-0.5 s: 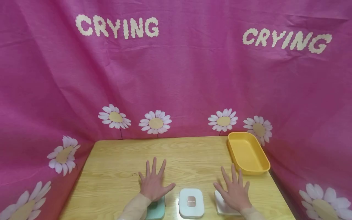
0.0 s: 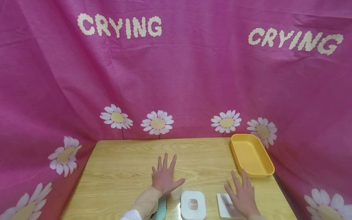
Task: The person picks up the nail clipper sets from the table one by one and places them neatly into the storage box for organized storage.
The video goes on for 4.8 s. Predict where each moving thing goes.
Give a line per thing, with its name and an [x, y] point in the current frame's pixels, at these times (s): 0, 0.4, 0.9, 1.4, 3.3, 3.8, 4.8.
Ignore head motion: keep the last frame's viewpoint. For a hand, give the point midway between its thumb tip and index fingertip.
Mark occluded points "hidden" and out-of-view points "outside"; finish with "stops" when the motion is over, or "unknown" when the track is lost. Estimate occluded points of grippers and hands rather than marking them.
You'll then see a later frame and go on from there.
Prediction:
left hand: [183, 164] [189, 161] [200, 155] [210, 150] [235, 148] [235, 147] [228, 142]
right hand: [228, 175] [236, 176] [245, 174] [253, 173] [265, 171] [261, 171] unknown

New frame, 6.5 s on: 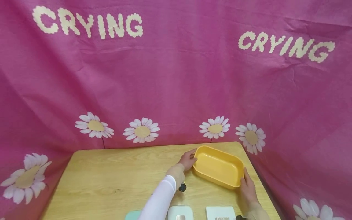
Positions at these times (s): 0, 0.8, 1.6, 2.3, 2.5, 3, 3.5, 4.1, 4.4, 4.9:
yellow plastic storage box: [218, 167] [206, 167] [191, 167] [183, 167] [179, 166] [176, 167] [172, 168] [167, 170] stops
left hand: [198, 152] [186, 154] [171, 156] [163, 158] [160, 158] [156, 159] [153, 160] [148, 163] stops
right hand: [243, 169] [230, 165] [216, 162] [207, 161] [205, 160] [201, 160] [197, 162] [192, 164] stops

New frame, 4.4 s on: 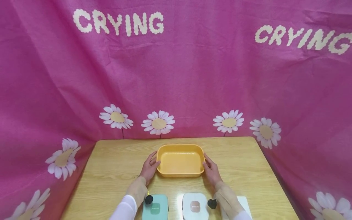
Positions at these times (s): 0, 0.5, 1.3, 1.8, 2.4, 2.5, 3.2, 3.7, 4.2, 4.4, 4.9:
yellow plastic storage box: [180, 161] [180, 161] [177, 160] [174, 160] stops
left hand: [161, 154] [161, 155] [158, 154] [156, 154] [155, 155] stops
right hand: [205, 156] [204, 156] [201, 155] [198, 154] [196, 153] [196, 153] [196, 150] [186, 157] [170, 178] [167, 184] [158, 199]

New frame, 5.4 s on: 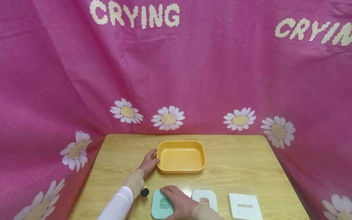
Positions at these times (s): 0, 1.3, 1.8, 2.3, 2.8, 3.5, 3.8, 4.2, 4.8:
mint green nail clipper case: [164, 203] [165, 203] [167, 202] [178, 193] [183, 190] [191, 177] [193, 170] [191, 160] [192, 155]
right hand: [164, 199] [164, 199] [168, 197] [180, 190] [185, 187] [193, 174] [194, 168] [193, 159] [194, 154]

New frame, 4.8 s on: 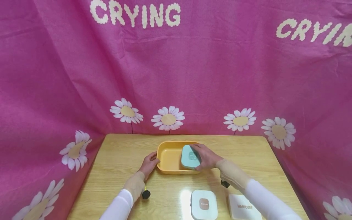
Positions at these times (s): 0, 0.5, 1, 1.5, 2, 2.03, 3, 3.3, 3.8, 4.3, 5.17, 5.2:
right hand: [194, 155] [192, 153] [192, 155] [193, 157] [193, 158] [193, 158] [191, 153] [193, 155] [196, 174] [200, 193] [195, 201] [195, 201]

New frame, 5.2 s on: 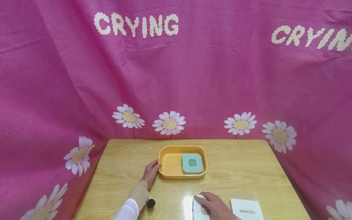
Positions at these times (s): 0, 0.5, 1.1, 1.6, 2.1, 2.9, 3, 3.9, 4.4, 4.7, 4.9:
white rounded nail clipper case with rose-gold label: [205, 208] [205, 209] [203, 205] [201, 193] [196, 179] [194, 172] [193, 171] [186, 163] [180, 159] [177, 160] [175, 160]
right hand: [197, 205] [197, 203] [198, 202] [197, 190] [193, 178] [190, 172] [190, 170] [184, 162] [178, 158] [175, 158] [174, 158]

